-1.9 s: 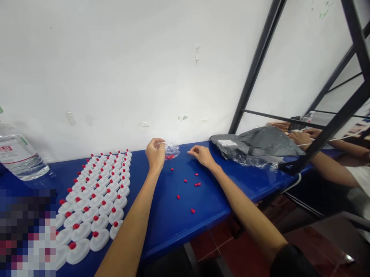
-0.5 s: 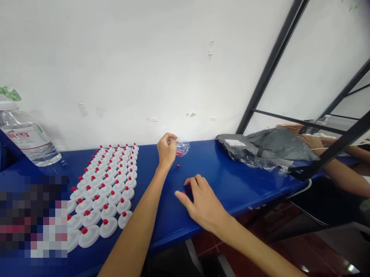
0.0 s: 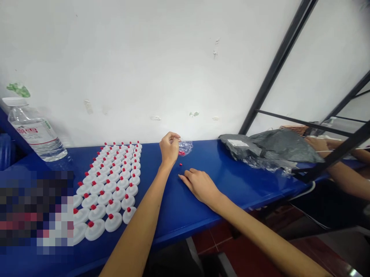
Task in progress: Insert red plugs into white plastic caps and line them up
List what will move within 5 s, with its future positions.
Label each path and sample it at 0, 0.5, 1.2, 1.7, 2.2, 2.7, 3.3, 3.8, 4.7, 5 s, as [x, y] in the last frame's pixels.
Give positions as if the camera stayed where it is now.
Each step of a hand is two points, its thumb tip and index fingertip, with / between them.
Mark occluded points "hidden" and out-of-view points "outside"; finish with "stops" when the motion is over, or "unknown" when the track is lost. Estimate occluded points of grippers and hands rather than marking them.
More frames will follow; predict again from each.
left hand: [175, 141]/[180, 138] [178, 142]/[182, 140] [179, 143]/[182, 144] [177, 144]/[181, 146] [176, 143]/[182, 144] [175, 142]/[181, 141] [173, 141]/[178, 139] stops
right hand: [181, 176]/[188, 182] [197, 134]/[199, 155] [181, 117]/[179, 137] [178, 123]/[178, 140] [175, 128]/[179, 141] [205, 164]/[215, 177] [193, 167]/[201, 171] [183, 159]/[189, 162] [176, 164]/[182, 166] [182, 148]/[187, 156]

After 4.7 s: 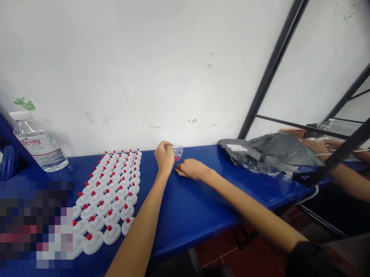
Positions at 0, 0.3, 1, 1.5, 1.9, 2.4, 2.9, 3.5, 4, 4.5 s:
small clear bag of red plugs: [177, 154] [179, 156] [185, 159] [185, 159] [184, 157] [192, 155] [201, 151] [295, 181] [270, 166] hidden
left hand: [168, 148]/[173, 145] [171, 148]/[176, 147] [175, 151]/[182, 148] [175, 150]/[181, 148] [175, 150]/[181, 147] [192, 153]/[188, 154] [186, 147]/[187, 152] [187, 156]/[188, 158] [185, 160]/[188, 159] [189, 161]/[192, 161]
right hand: [177, 171]/[182, 172] [182, 155]/[188, 162] [179, 149]/[188, 155] [175, 148]/[183, 150] [183, 158]/[182, 146] [194, 147]/[194, 150] [205, 148]/[204, 148] [306, 179]/[305, 184] [277, 160]/[277, 160] unknown

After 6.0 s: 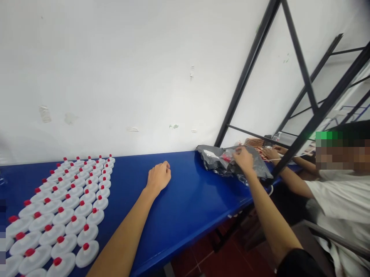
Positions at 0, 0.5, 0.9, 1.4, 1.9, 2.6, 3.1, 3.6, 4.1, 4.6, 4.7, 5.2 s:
white plastic cap: [87, 254] [87, 254] [87, 254] [101, 241] [115, 227] [166, 188] stops
white plastic cap: [61, 267] [61, 267] [61, 267] [61, 267] [61, 267] [61, 267] [61, 267] [107, 249] [181, 190] [178, 190] stops
white plastic cap: outside outside outside outside outside outside outside outside outside outside outside [164, 202]
small red plug: [86, 246] [86, 246] [86, 246] [106, 228] [125, 211] [178, 175] [173, 176] stops
small red plug: [58, 261] [58, 261] [58, 261] [58, 261] [58, 261] [58, 261] [58, 261] [97, 245] [147, 190] [156, 178] [156, 178] hidden
small red plug: outside outside outside outside outside outside outside outside outside outside [34, 276] [135, 206]
left hand: [167, 168]/[170, 169] [176, 162]/[179, 160] unknown
right hand: [236, 153]/[238, 150] [234, 146]/[236, 140] [154, 186]/[152, 180] [92, 250]/[87, 256] [113, 221]/[120, 214] [185, 179]/[180, 175] [174, 191]/[171, 188] [101, 270]/[98, 236] [178, 197]/[183, 185] [169, 210]/[167, 203] [153, 227]/[147, 215] [162, 210]/[162, 195]

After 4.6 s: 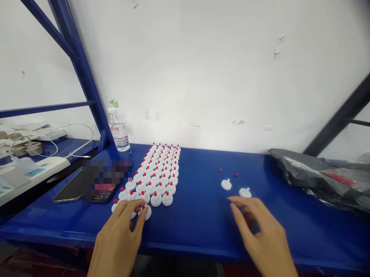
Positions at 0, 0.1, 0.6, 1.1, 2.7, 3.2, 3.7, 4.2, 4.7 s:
white plastic cap: [145, 212] [148, 208] [227, 198] [242, 185] stops
white plastic cap: [123, 208] [123, 208] [123, 208] [123, 208] [235, 196] [239, 189] stops
white plastic cap: hidden hidden [120, 206] [120, 206] [120, 206] [148, 211] [176, 215] [238, 216] [243, 198]
small red plug: [143, 207] [146, 207] [199, 190] [213, 186] hidden hidden hidden hidden hidden
small red plug: hidden hidden hidden [130, 204] [219, 195] [230, 208] stops
small red plug: hidden hidden hidden hidden hidden hidden [168, 215] [213, 220] [215, 190]
left hand: [144, 208]/[144, 204] [149, 209]/[148, 205] [201, 193]/[202, 188] [129, 206]/[123, 194] unknown
right hand: [235, 208]/[230, 200] [217, 217]/[211, 204] [224, 205]/[224, 190] [239, 209]/[233, 201] [218, 206]/[211, 200] [225, 213]/[218, 215] [234, 214]/[230, 212] [242, 224]/[237, 212] [253, 206]/[251, 202]

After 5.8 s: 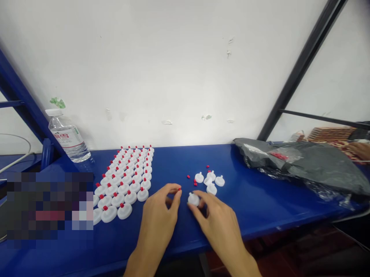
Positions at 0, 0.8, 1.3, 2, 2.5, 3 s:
white plastic cap: [194, 200] [200, 187] stops
white plastic cap: [125, 211] [146, 212] [203, 201] [202, 208] [203, 194] [204, 196]
white plastic cap: [109, 214] [109, 214] [109, 214] [134, 212] [148, 206] [196, 209]
small red plug: [180, 189] [189, 190] stops
small red plug: [122, 205] [143, 208] [184, 185] [184, 181] stops
small red plug: [105, 208] [105, 208] [105, 208] [130, 207] [142, 204] [174, 190]
left hand: [180, 192]/[182, 189] [144, 209]/[144, 207] [178, 191]/[179, 179] [131, 208]/[131, 205] [147, 205]/[147, 202] [167, 203]/[173, 190]
right hand: [193, 204]/[193, 192] [184, 221]/[184, 198] [202, 206]/[204, 186] [196, 212]/[195, 199] [199, 209]/[193, 202] [198, 209]/[195, 203]

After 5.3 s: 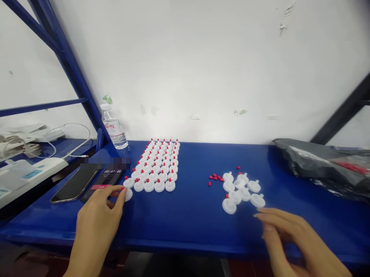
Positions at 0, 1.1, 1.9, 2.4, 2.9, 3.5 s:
white plastic cap: [127, 194] [274, 206] stops
white plastic cap: [170, 185] [170, 185] [207, 204] [213, 196] [201, 184] [201, 184]
white plastic cap: [160, 186] [160, 186] [160, 186] [160, 186] [163, 186] [208, 202]
small red plug: [170, 179] [170, 179] [198, 194] [198, 190] [198, 186] [198, 186]
small red plug: [159, 180] [159, 180] [159, 180] [159, 180] [176, 186] [201, 195]
left hand: [125, 190]/[122, 190] [173, 182]/[170, 173] [203, 197]/[203, 200] [194, 184]/[193, 183] [162, 181]/[164, 181] [204, 196]/[202, 200]
right hand: [264, 226]/[256, 224] [282, 206]/[287, 194] [209, 211]/[207, 198] [218, 203]/[219, 190] [218, 209]/[212, 204] [209, 210]/[210, 196]

